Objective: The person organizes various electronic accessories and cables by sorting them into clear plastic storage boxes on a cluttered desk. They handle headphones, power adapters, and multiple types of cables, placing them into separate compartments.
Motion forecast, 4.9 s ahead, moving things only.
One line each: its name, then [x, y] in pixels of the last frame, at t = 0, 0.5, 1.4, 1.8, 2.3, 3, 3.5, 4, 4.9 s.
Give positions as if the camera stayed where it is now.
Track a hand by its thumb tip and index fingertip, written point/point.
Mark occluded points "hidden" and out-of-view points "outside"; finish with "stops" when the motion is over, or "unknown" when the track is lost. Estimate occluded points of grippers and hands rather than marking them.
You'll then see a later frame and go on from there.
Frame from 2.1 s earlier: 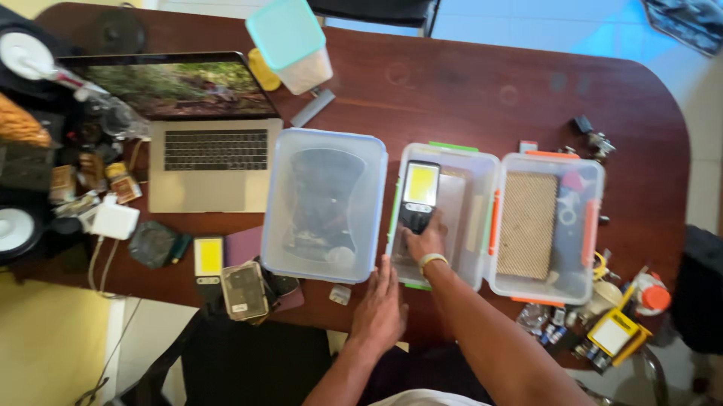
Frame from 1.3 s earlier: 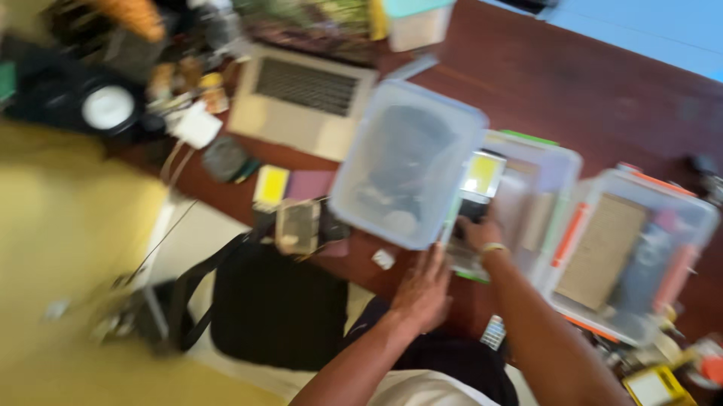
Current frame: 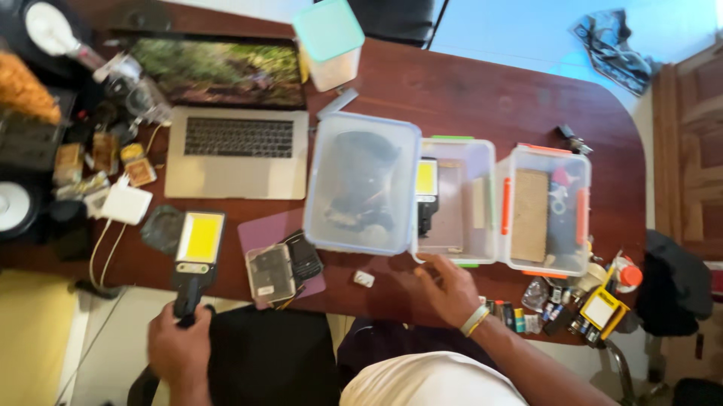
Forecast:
black solar lamp with yellow LED panel: [197, 255] [464, 209] [450, 192] stops
small clear plastic case: [271, 274] [271, 274] [271, 274] [271, 274] [271, 274] [269, 275] [258, 274] [296, 281] [340, 297]
left hand: [204, 303]/[183, 304] [466, 263]/[444, 252] [436, 241]/[437, 210] [432, 240]/[432, 235] [434, 228]/[426, 209] [261, 287]/[249, 296] [244, 285]/[242, 286] [276, 287]/[278, 285] [334, 309]/[323, 302]
right hand: [419, 272]/[419, 254] [457, 258]/[464, 239] [452, 222]/[458, 219] [444, 233]/[454, 206] [437, 231]/[460, 197] [428, 264]/[431, 249] [447, 258]/[449, 244] [408, 275]/[407, 266] [371, 285]/[375, 271]

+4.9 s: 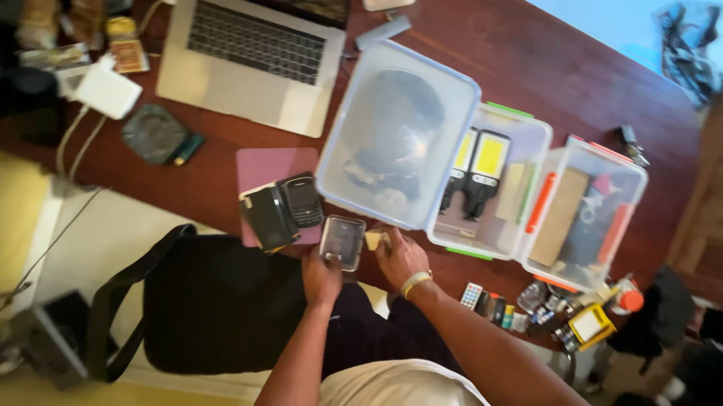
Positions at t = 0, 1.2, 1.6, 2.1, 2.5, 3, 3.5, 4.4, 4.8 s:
small white plug adapter: [375, 239] [459, 204] [456, 211] [455, 207] [456, 207] [455, 204] [461, 206] stops
flat black smartphone: [268, 217] [268, 217] [268, 217] [268, 217] [268, 217] [268, 217] [269, 196] [350, 247] [394, 268]
left hand: [335, 255]/[324, 244] [346, 261]/[336, 246] [346, 262]/[337, 246] [342, 266]/[335, 254] [347, 262]/[342, 252] [301, 225]/[280, 222] [288, 213]/[260, 199] [347, 266]/[352, 260] [390, 284]/[383, 273]
right hand: [382, 244]/[389, 230] [449, 216]/[467, 184] [458, 213]/[462, 186] [453, 220]/[467, 193] [448, 219]/[468, 187] [444, 218]/[467, 193] [471, 257]/[485, 243] [405, 276]/[413, 257] [407, 281]/[413, 269]

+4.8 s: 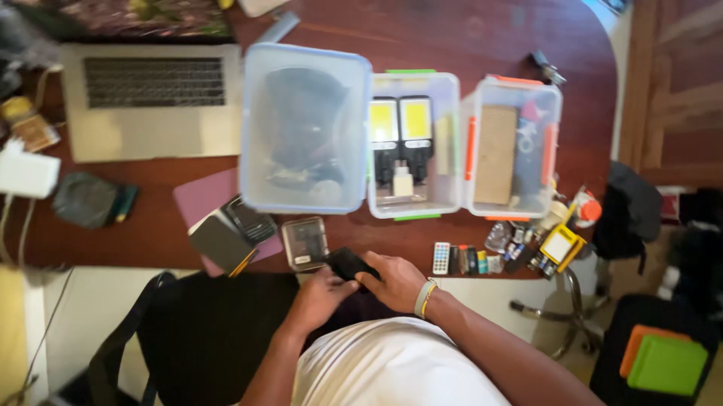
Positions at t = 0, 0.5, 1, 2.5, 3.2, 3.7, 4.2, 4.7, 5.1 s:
flat black smartphone: [351, 266] [398, 205] [371, 223] [404, 204] [385, 205] stops
dark grey drive with orange edge: [221, 244] [221, 244] [221, 244] [221, 244] [221, 244] [209, 243] [189, 252] [303, 275] [297, 248]
bare hard drive with white label: hidden hidden hidden hidden hidden hidden [226, 243] [226, 243] [202, 248]
left hand: [353, 282]/[346, 274] [358, 257]/[352, 245] [354, 247]/[352, 236] [390, 234]/[384, 220] [355, 254]/[350, 246] [250, 246]/[192, 253] [228, 248]/[213, 254] [311, 262]/[306, 268] [218, 254]/[185, 259]
right hand: [361, 274]/[364, 261] [416, 206]/[410, 200] [387, 227]/[384, 216] [418, 204]/[414, 197] [403, 204]/[400, 200] [410, 202]/[411, 187] [394, 227]/[393, 211] [322, 254]/[319, 250] [318, 239]/[319, 239]

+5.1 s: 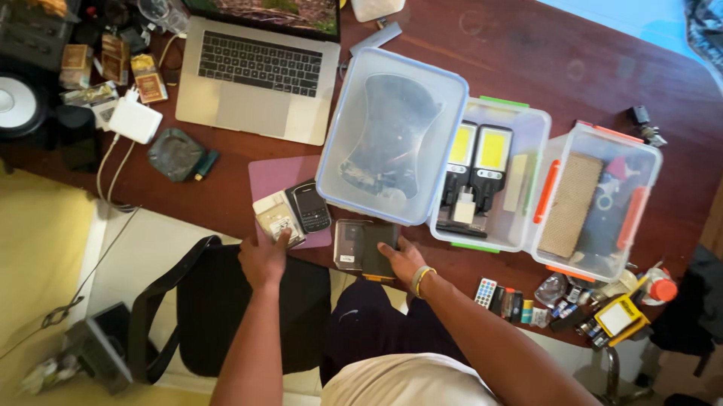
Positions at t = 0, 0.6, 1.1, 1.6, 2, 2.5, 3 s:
dark grey drive with orange edge: [380, 250] [377, 245] [324, 267] [324, 267] hidden hidden hidden
bare hard drive with white label: [280, 223] [303, 222] [383, 258] [401, 249] [392, 250] hidden hidden
bare hard drive with cream label: hidden hidden [299, 226] [299, 226] [294, 231] [401, 242] [398, 243]
black BlackBerry phone: [310, 206] [310, 206] [310, 206] [310, 206] [310, 206] [310, 206] [335, 207]
left hand: [290, 232]/[261, 229] [318, 233]/[304, 236] [381, 270]/[380, 267] [312, 229]/[289, 230] [302, 235]/[291, 228] [349, 226]/[341, 227] [355, 219]/[323, 213]
right hand: [383, 243]/[383, 243] [404, 247]/[414, 242] [392, 258]/[392, 252] [407, 252]/[419, 250] [402, 251]/[409, 243] [408, 246]/[407, 243] [401, 248]/[415, 247]

